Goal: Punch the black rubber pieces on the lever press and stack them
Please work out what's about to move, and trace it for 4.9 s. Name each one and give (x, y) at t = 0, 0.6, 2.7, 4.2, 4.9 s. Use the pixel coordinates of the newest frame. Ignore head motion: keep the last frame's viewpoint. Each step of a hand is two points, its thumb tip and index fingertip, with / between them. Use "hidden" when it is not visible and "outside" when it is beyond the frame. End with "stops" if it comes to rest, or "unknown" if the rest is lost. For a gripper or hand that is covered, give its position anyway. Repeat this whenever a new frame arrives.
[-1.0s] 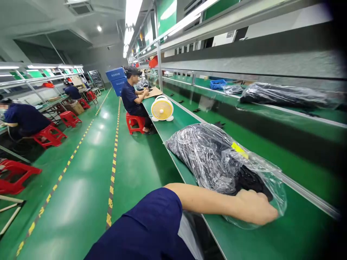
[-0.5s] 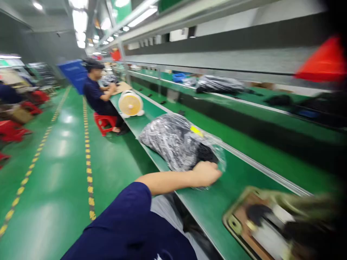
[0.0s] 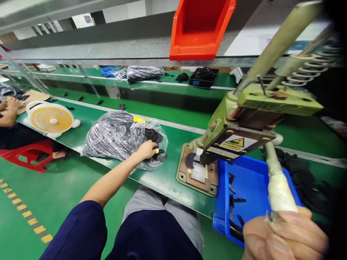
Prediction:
tape-wrapped press lever: (279, 184) (289, 192) (294, 192) outside outside
curved black rubber piece: (190, 160) (190, 160) (190, 160) (191, 183) (188, 195)
curved black rubber piece: (160, 152) (162, 156) (195, 153) (188, 185) (190, 189)
left hand: (156, 150)/(156, 148) (158, 154)/(158, 151) (197, 158)/(195, 153) (194, 185)/(199, 184) (178, 186)/(186, 190)
right hand: (270, 227)/(284, 242) (278, 231)/(277, 245) (277, 235)/(278, 247) (192, 192)/(186, 192) (193, 188)/(188, 181)

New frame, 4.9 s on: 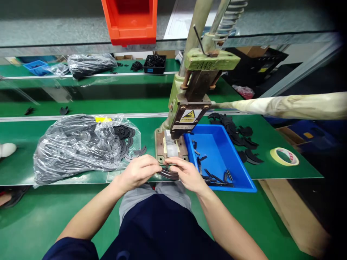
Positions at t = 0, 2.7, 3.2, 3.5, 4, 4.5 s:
small black plastic connector bar: hidden (187, 171) (182, 174) (179, 175) (177, 175) (178, 172)
left hand: (156, 172)/(164, 172) (173, 171)/(177, 164) (178, 174)/(179, 170) (175, 175)/(179, 172) (173, 175)/(174, 171) (172, 176)/(176, 176)
right hand: (169, 168)/(164, 163) (193, 173)/(188, 173) (183, 177)/(180, 172) (182, 177)/(179, 173) (179, 177)/(178, 174) (179, 173)/(177, 172)

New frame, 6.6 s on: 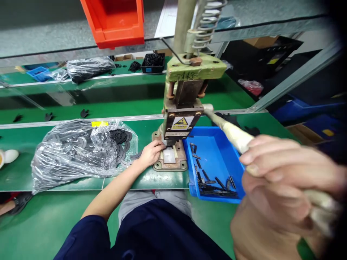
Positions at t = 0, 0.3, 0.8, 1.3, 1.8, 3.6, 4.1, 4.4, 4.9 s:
tape-wrapped press lever: hidden (222, 150) (222, 151) (221, 151) (220, 152) (214, 151) stops
curved black rubber piece: (136, 156) (136, 156) (136, 156) (136, 156) (135, 157) (162, 149) stops
left hand: (159, 149)/(167, 148) (155, 154)/(163, 151) (130, 170)/(133, 164) (130, 168)/(132, 167) (135, 162)/(133, 155) (168, 147)/(160, 143) (166, 147)/(160, 144) (163, 149)/(161, 143) (166, 150)/(162, 145)

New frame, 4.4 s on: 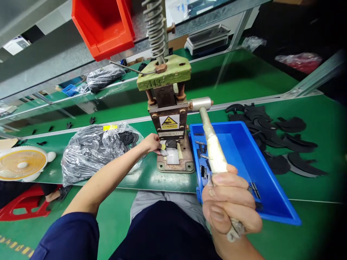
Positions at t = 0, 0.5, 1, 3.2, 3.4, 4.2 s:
curved black rubber piece: hidden hidden (139, 155) (162, 143) stops
left hand: (166, 149)/(162, 144) (168, 150)/(164, 145) (141, 147)/(141, 146) (167, 148)/(162, 145) (168, 148)/(163, 145) (166, 143)/(163, 141)

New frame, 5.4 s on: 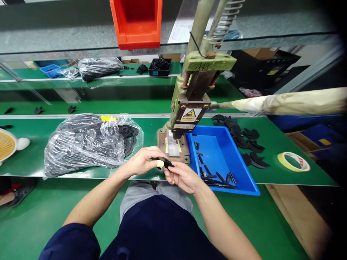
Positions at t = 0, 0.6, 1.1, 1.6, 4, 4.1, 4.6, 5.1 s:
curved black rubber piece: (165, 162) (167, 159) (170, 160) (172, 166) hidden hidden hidden hidden
curved black rubber piece: (162, 165) (162, 164) (170, 170) (173, 179) hidden hidden hidden hidden
small black plastic connector bar: hidden hidden hidden hidden hidden hidden (205, 167) (224, 175)
left hand: (165, 164)/(170, 163) (164, 159)/(166, 153) (166, 168)/(166, 169) (168, 178)/(170, 158) (121, 107)/(117, 105) (127, 111)/(123, 107) (153, 155)/(154, 149) (154, 157)/(154, 152)
right hand: (166, 166)/(164, 170) (166, 166)/(164, 170) (168, 171)/(164, 175) (169, 176)/(168, 181) (198, 167)/(197, 169) (201, 165)/(198, 165) (206, 165)/(205, 164) (223, 174)/(222, 171)

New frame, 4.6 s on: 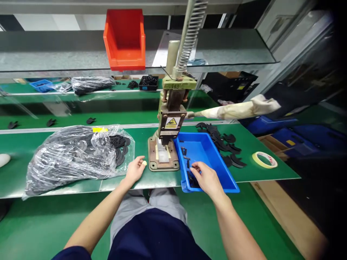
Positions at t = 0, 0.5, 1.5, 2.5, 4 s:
small black plastic connector bar: (192, 169) (207, 174) (188, 189) (160, 184) (159, 146)
left hand: (145, 162)/(145, 156) (146, 165)/(146, 160) (150, 170)/(151, 168) (154, 187)/(157, 185) (158, 148)/(159, 150)
right hand: (192, 167)/(192, 167) (206, 173)/(206, 171) (190, 192)/(191, 187) (163, 188)/(164, 184) (191, 162)/(187, 166)

